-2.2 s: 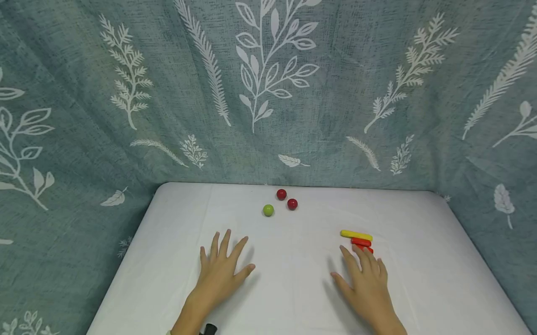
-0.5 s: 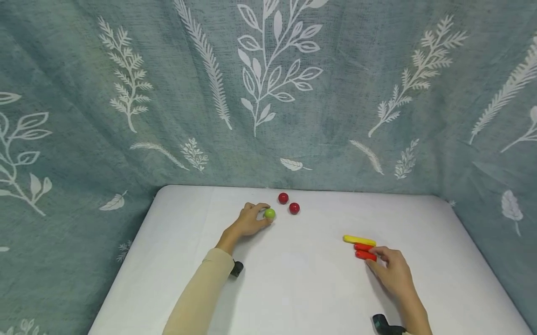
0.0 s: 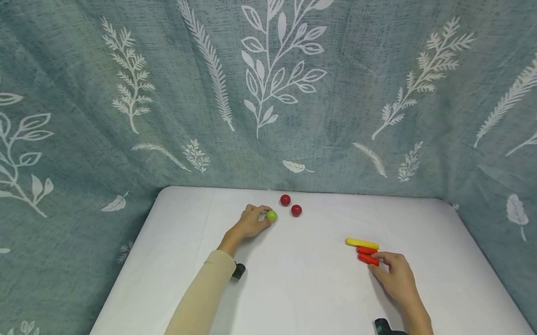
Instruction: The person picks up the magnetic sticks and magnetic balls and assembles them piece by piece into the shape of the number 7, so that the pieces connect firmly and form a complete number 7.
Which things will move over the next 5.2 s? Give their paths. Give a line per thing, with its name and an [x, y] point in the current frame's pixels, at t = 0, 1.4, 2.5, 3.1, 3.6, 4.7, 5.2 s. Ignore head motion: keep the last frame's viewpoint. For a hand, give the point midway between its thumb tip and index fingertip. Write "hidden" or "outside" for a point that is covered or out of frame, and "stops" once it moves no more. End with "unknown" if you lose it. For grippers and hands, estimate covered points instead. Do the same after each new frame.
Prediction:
green magnetic ball: [272, 216] [245, 230] [235, 241] stops
short red magnetic stick: [368, 260] [325, 249] [272, 241] [256, 241] [251, 242] stops
left hand: [278, 213] [253, 226] [244, 237] stops
right hand: [373, 259] [332, 247] [279, 240] [264, 239] [260, 240] [276, 226] [300, 207]

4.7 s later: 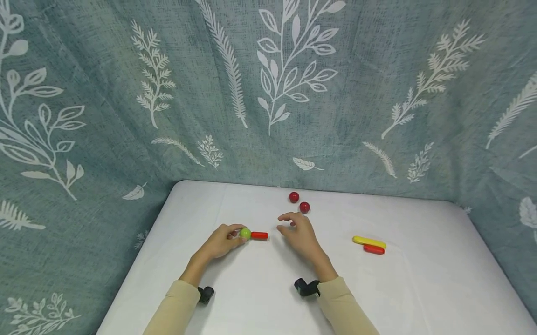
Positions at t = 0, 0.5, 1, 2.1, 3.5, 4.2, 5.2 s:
red magnetic ball: [305, 207] [305, 207] [305, 208] [301, 205] [279, 236] [275, 238] [274, 238]
right hand: [284, 221] [309, 204] [312, 203] [307, 203] [284, 233] [281, 236] [280, 234]

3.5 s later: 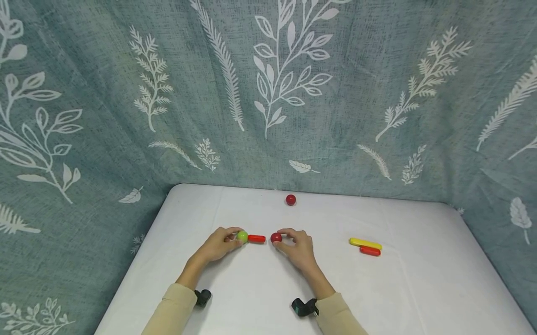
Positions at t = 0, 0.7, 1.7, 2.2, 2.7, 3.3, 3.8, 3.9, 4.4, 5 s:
right hand: [281, 235] [278, 238] [277, 236] [281, 234] [305, 234] [344, 242] [373, 243] [374, 245] [374, 249] [371, 251]

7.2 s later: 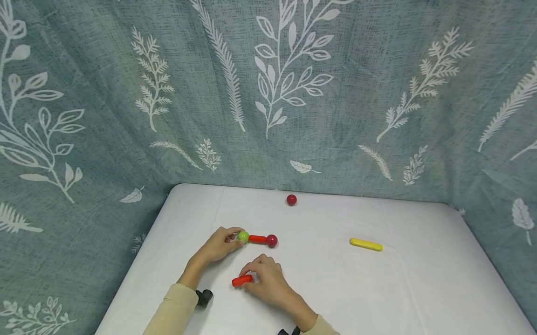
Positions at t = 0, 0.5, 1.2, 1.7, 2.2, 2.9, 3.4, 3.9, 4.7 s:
right hand: [248, 278] [247, 281] [247, 281] [265, 271] [306, 260] [350, 258] [369, 247] [365, 238] [362, 240]

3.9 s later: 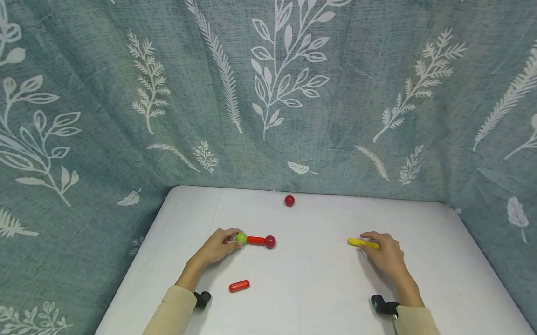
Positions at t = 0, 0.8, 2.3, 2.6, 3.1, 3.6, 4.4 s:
long yellow magnetic stick: [363, 244] [362, 243] [316, 247] [303, 251] [282, 253] [266, 260] [262, 261]
right hand: [363, 238] [360, 240] [319, 239] [308, 243] [288, 246] [273, 252] [269, 254]

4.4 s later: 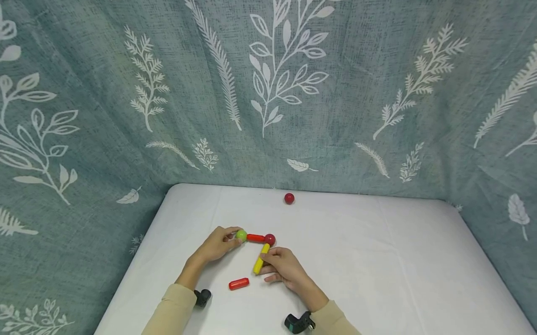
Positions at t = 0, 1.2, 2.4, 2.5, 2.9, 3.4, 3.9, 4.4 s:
left hand: [250, 234] [250, 272] [251, 281] [252, 281] [254, 282] [257, 281] stops

